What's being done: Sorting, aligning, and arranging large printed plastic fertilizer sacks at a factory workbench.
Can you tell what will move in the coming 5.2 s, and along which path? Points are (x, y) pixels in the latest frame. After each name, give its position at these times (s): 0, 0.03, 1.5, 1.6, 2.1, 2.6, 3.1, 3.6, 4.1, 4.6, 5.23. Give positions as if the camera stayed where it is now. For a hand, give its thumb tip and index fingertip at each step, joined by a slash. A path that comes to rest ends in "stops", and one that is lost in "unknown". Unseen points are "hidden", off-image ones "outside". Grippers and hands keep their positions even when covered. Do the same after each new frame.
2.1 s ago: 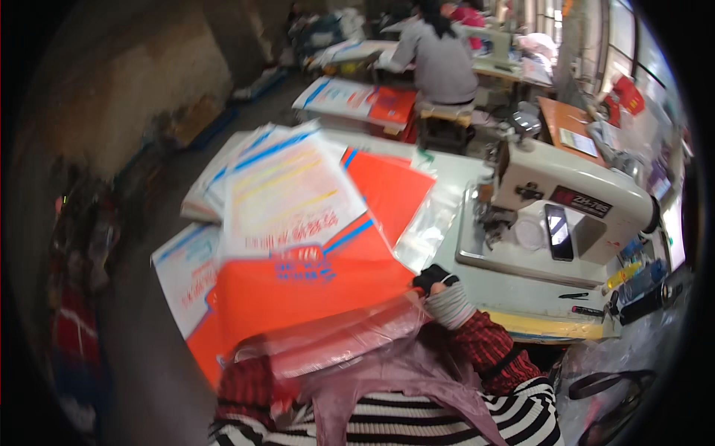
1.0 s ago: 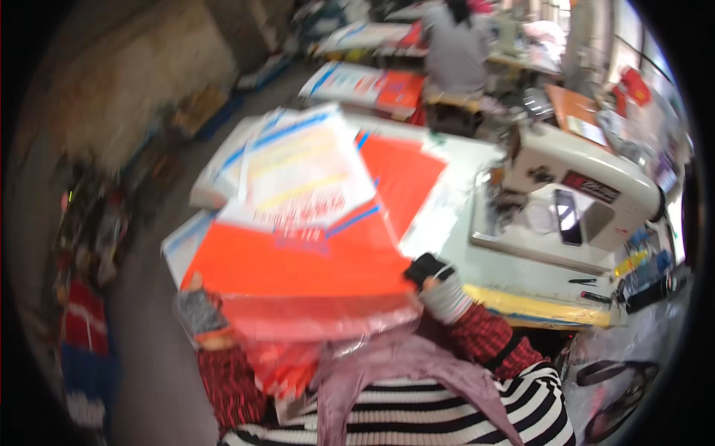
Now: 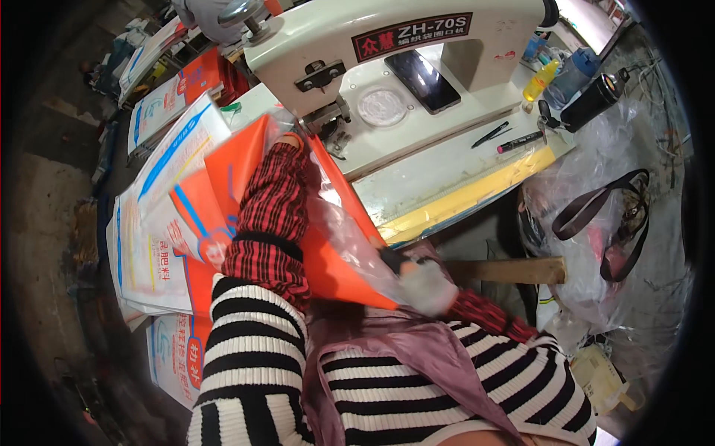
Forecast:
orange and white fertilizer sack: (214, 217) (210, 217) (231, 214) (219, 205) (220, 183) (225, 197) (242, 201) (225, 181) (220, 185) (207, 189) (215, 209)
left hand: (297, 126)/(299, 122) (295, 124)/(297, 120) (364, 320)/(362, 318) (346, 305)/(350, 295) (353, 289)/(346, 286) (368, 301)/(371, 295) (396, 298)/(400, 290) (344, 292)/(338, 285) (285, 220)/(284, 212) (289, 231)/(287, 196) (332, 250)/(324, 232)
right hand: (401, 279)/(404, 273) (395, 274)/(398, 266) (354, 232)/(359, 232) (354, 236)/(359, 235) (346, 223)/(347, 217) (351, 214)/(355, 209) (349, 209)/(353, 210) (346, 203)/(348, 202) (342, 247)/(342, 241) (324, 276)/(321, 279) (361, 280)/(360, 266)

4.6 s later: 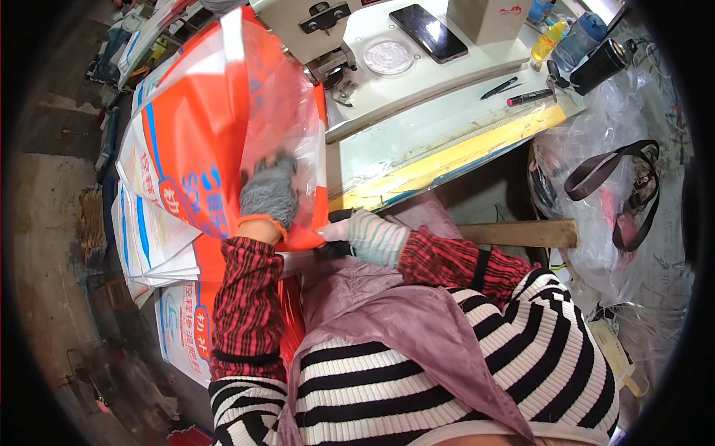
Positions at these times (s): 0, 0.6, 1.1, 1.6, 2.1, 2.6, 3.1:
orange and white fertilizer sack: (201, 151) (209, 169) (212, 170) (219, 167) (213, 115) (185, 121) (167, 165)
left hand: (287, 187)/(283, 152) (332, 203)/(323, 184) (341, 202)/(346, 190) (374, 246)/(373, 243) (332, 163)/(333, 165) (344, 174)/(341, 161) (124, 200)/(127, 200)
right hand: (325, 230)/(322, 235) (364, 234)/(363, 220) (364, 181)/(353, 176) (368, 197)/(370, 193) (335, 145)/(343, 158) (287, 130)/(279, 116) (332, 169)/(321, 156)

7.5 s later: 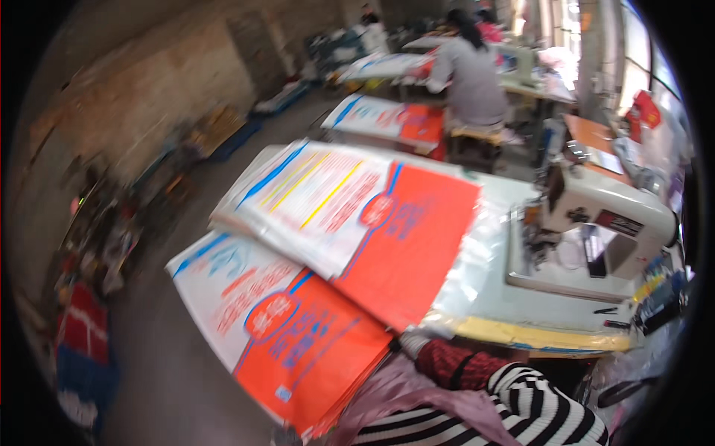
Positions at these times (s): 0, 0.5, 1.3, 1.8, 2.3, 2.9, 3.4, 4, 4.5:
orange and white fertilizer sack: (279, 329) (278, 329) (314, 295) stops
orange and white fertilizer sack: (357, 217) (357, 217) (355, 215) (345, 217) (360, 225) (345, 252) (340, 260) (326, 278) (321, 269)
left hand: (285, 426)/(282, 425) (244, 380)/(235, 374) (441, 259)/(437, 252) (409, 227)/(401, 230) (399, 254)/(390, 268) (322, 310)/(313, 316) (302, 349)/(296, 353) (417, 373)/(421, 362) (313, 285)/(300, 274)
right hand: (385, 332)/(386, 332) (399, 340)/(395, 335) (470, 285)/(464, 288) (454, 268)/(453, 282) (432, 307)/(428, 292) (510, 247)/(524, 232) (477, 243)/(481, 231) (441, 283)/(436, 276) (446, 317)/(438, 308)

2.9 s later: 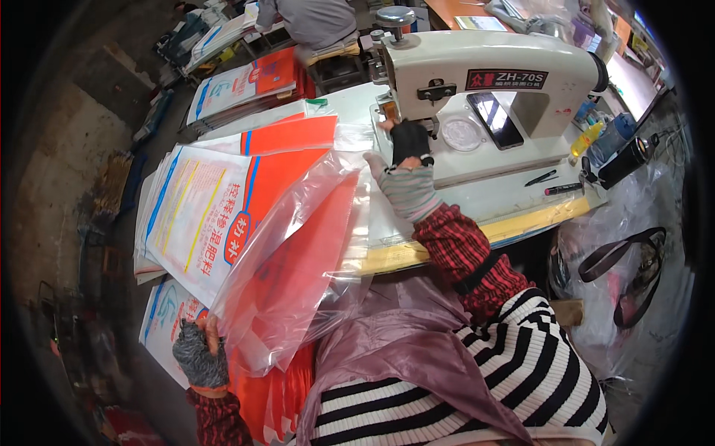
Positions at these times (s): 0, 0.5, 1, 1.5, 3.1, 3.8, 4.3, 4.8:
orange and white fertilizer sack: (240, 234) (235, 247) (235, 269) (228, 262) (264, 187) (282, 156) (296, 176) (291, 175)
left hand: (208, 319)/(207, 327) (221, 358)/(219, 364) (326, 341)/(324, 330) (202, 295)/(191, 290) (322, 113)/(322, 106) (340, 173)/(338, 172) (396, 269)/(394, 245) (392, 297)/(396, 285)
right hand: (377, 158)/(386, 135) (334, 172)/(336, 156) (315, 232)/(307, 227) (343, 263)/(329, 257) (416, 286)/(414, 281) (420, 235)/(419, 233) (412, 247)/(413, 243) (409, 238)/(415, 235)

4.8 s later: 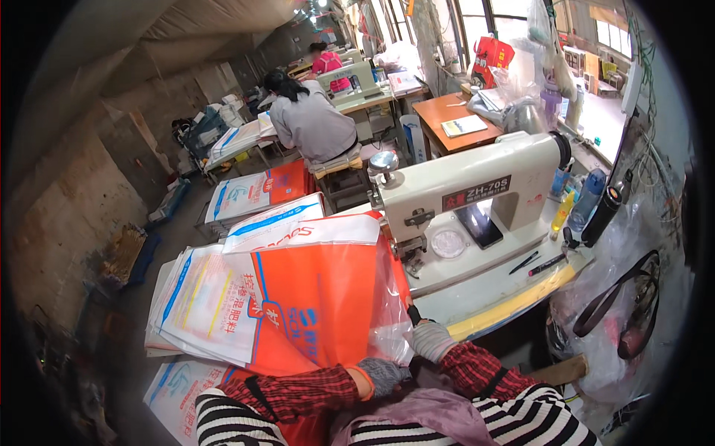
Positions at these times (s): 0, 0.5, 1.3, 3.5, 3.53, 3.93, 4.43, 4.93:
orange and white fertilizer sack: (307, 284) (309, 287) (315, 279) (326, 263) (323, 260) (317, 237) (313, 295) (302, 289)
left hand: (397, 385)/(401, 375) (376, 396)/(392, 371) (355, 362)/(356, 360) (394, 336)/(406, 327) (379, 324)/(391, 316) (359, 286)/(359, 283) (419, 362)/(409, 368) (376, 338)/(371, 320)
right hand: (412, 336)/(418, 332) (416, 340)/(418, 337) (406, 322)/(407, 322) (413, 345)/(415, 343) (412, 344)/(415, 342) (403, 303)/(408, 306) (408, 309)/(408, 304) (401, 365)/(409, 354)

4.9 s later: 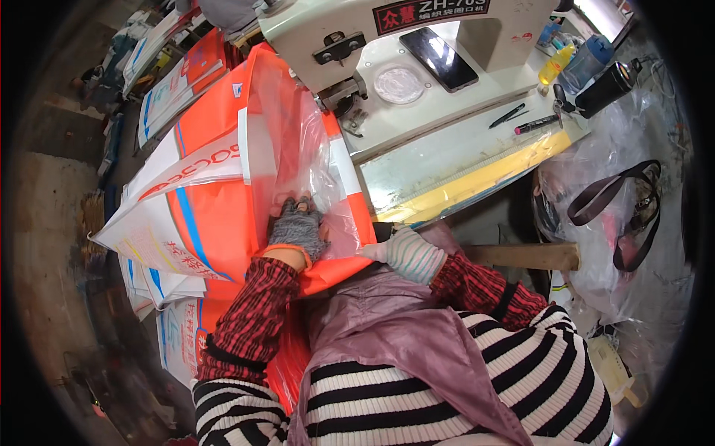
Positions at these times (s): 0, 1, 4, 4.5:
orange and white fertilizer sack: (218, 190) (227, 196) (208, 247) (208, 299)
left hand: (324, 225)/(314, 201) (356, 211)/(353, 201) (198, 316)/(200, 317) (200, 234)/(192, 231)
right hand: (361, 259)/(371, 236) (372, 206)/(364, 194) (313, 338)/(310, 332) (301, 270)/(265, 255)

